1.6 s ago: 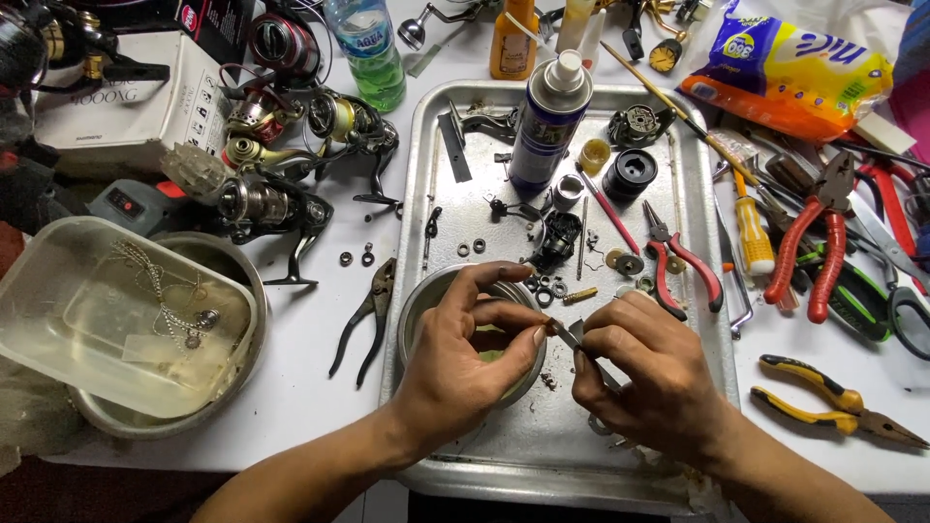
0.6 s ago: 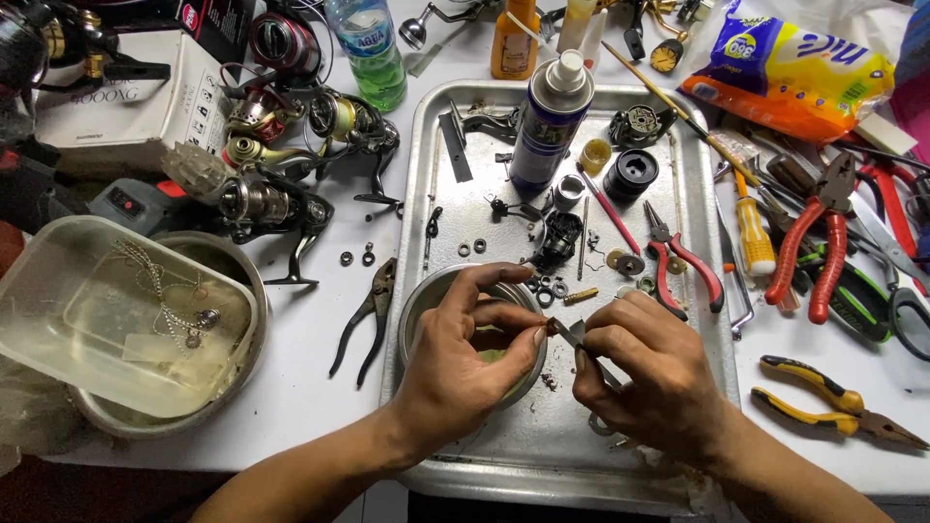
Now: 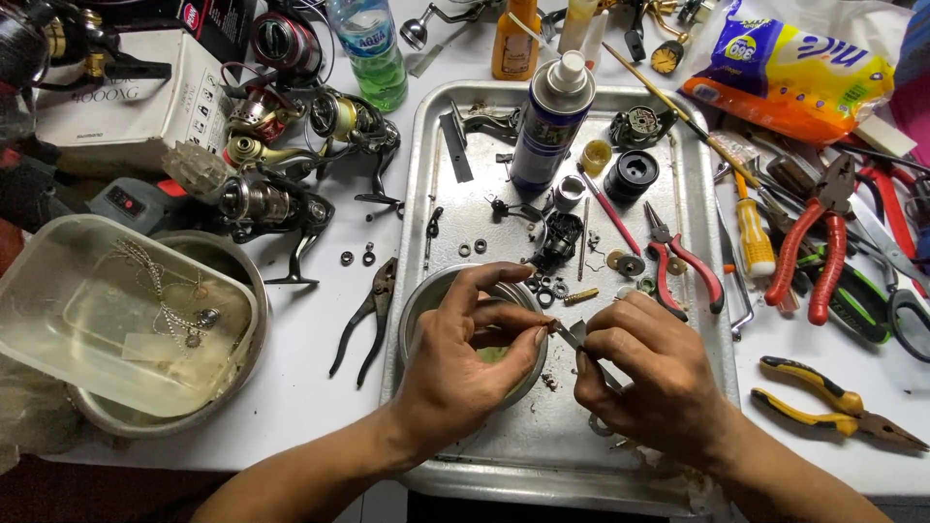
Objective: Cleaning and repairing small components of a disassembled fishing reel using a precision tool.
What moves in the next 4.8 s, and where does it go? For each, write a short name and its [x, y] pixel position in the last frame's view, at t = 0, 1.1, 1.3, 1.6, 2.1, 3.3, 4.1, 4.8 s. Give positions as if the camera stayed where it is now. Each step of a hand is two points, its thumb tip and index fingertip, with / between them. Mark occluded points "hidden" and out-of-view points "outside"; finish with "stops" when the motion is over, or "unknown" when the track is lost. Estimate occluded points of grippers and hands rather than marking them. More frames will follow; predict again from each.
right hand: [580, 345]/[588, 350] [580, 345]/[588, 353] [580, 346]/[587, 352] [578, 343]/[585, 352] [570, 347]/[584, 357] [564, 354]/[585, 357] stops

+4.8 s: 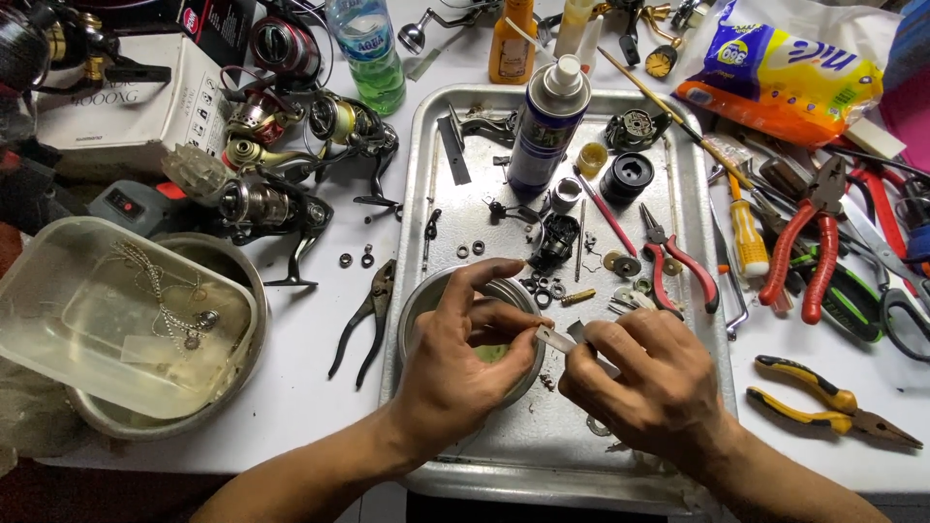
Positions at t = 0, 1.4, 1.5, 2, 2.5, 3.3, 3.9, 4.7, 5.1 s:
flat metal cutter blade: [561, 341] [597, 324] [596, 323] [616, 349] [615, 347] [616, 350] [581, 342] [578, 335] [578, 333]
tiny metal bearing: [541, 330] [558, 336] [559, 336] [553, 326] stops
left hand: [540, 340]/[521, 264] [544, 337]/[560, 330] [552, 339]/[560, 330] [539, 333]/[546, 321] [550, 342]/[546, 329] [549, 329]/[552, 320] [549, 332]/[547, 329] [551, 334]/[554, 321] [550, 331]/[552, 318]
right hand: [563, 353]/[580, 356] [603, 337]/[613, 342] [602, 340]/[612, 345] [623, 344]/[613, 353] [623, 346]/[601, 353] [627, 344]/[623, 351] [591, 353]/[596, 355] [586, 348]/[594, 347] [585, 347]/[594, 349]

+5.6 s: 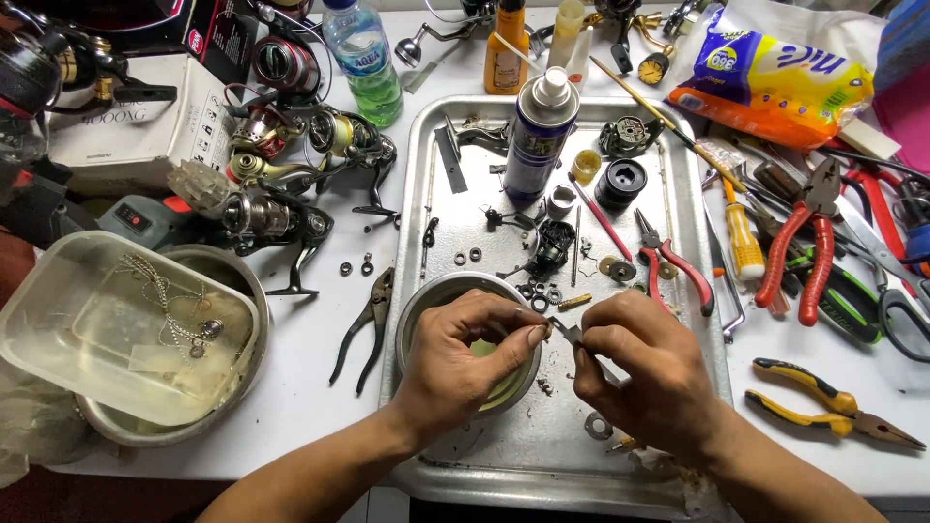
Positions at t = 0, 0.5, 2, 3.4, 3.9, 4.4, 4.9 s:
right hand: [579, 344]/[589, 348] [565, 359]/[582, 359] [565, 341]/[585, 360] [560, 349]/[581, 361] stops

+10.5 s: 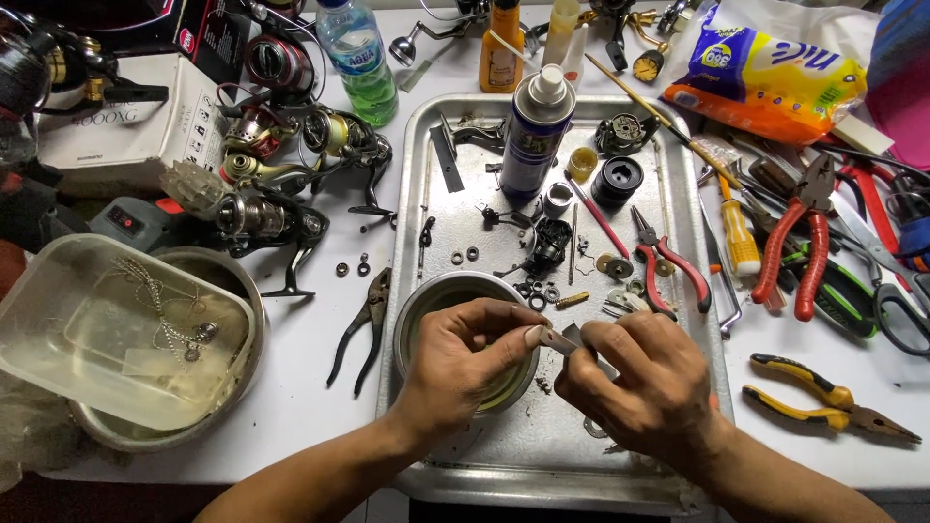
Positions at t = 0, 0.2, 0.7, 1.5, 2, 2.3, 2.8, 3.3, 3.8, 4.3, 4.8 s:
flat metal cutter blade: [562, 343] [562, 343] [561, 343] [562, 341] [574, 333] [599, 310] [595, 303] [588, 304] [579, 307] stops
left hand: [540, 337]/[546, 321] [543, 338]/[546, 323] [540, 337]/[544, 323] [538, 334]/[543, 321] [536, 335]/[537, 320] [475, 285]/[480, 269] [459, 317]/[449, 306] [461, 330]/[446, 310] [461, 333]/[447, 320] [438, 323]/[414, 318] [475, 363]/[468, 339]
right hand: [561, 352]/[581, 360] [562, 350]/[579, 359] [557, 354]/[578, 362] [564, 351]/[583, 360] [575, 337]/[596, 355] [597, 317]/[611, 332] [594, 315]/[612, 322] [582, 319]/[603, 324] [582, 319]/[598, 326] stops

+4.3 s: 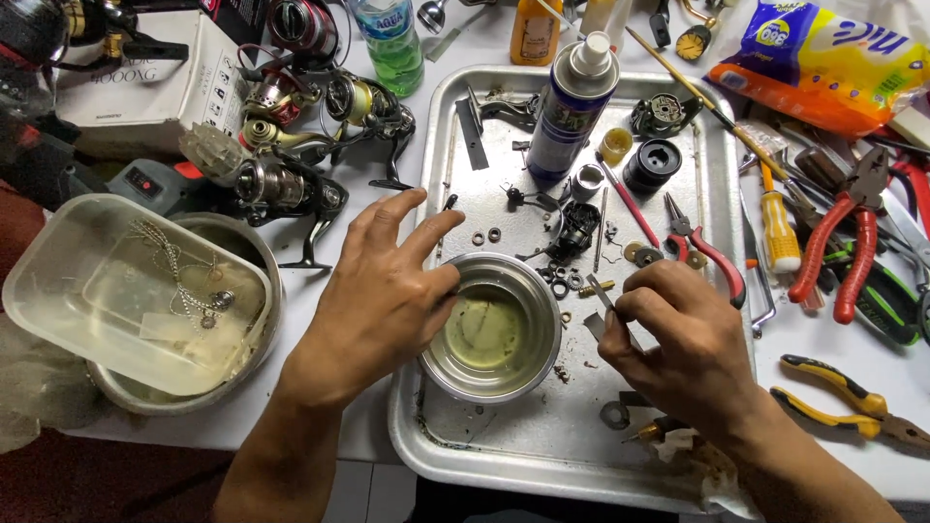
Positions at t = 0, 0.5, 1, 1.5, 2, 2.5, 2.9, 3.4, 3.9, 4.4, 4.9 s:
flat metal cutter blade: [603, 296] [602, 297] [601, 299] [603, 300] [604, 299] [595, 311] [588, 321] stops
left hand: [460, 305]/[436, 298] [496, 348]/[489, 323] [507, 333]/[487, 347] [508, 345]/[497, 339] [526, 342]/[524, 325] [548, 332]/[549, 303] [555, 309]/[533, 275] [558, 309]/[528, 278] [560, 310]/[532, 276] [563, 322]/[538, 276] [563, 322]/[537, 273]
right hand: [608, 309]/[625, 318] [606, 311]/[625, 322] [609, 312]/[623, 321] [608, 313]/[625, 322] [607, 312]/[625, 320] [601, 329]/[612, 333] [596, 337]/[608, 348] [594, 341]/[613, 350] [595, 340]/[609, 351] [597, 342]/[612, 352] [598, 340]/[616, 353]

